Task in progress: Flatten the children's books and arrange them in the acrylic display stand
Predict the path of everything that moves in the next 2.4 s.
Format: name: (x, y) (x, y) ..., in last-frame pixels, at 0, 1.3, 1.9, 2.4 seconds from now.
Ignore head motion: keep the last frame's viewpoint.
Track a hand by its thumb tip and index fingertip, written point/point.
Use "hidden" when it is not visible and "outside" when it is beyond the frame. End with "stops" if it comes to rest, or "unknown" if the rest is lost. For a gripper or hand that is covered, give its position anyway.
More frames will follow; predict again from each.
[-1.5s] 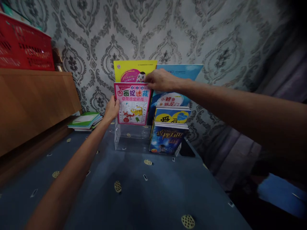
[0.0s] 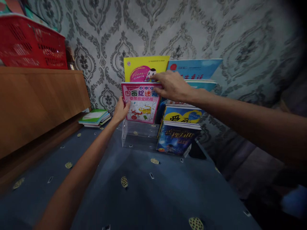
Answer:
left hand: (129, 100)/(127, 100) (104, 125)/(104, 122) (98, 122)/(95, 120) (93, 123)/(92, 122)
right hand: (153, 88)/(149, 80) (134, 164)/(124, 160) (135, 172)/(129, 164) (134, 171)/(128, 167)

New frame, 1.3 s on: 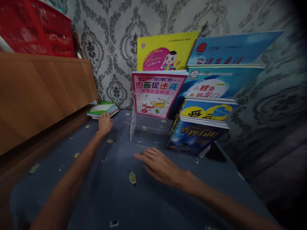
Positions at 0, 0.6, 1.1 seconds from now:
left hand: (112, 118)/(111, 116) (105, 115)/(102, 113) (100, 116)/(100, 115)
right hand: (145, 163)/(134, 156) (143, 170)/(137, 161) (143, 168)/(136, 163)

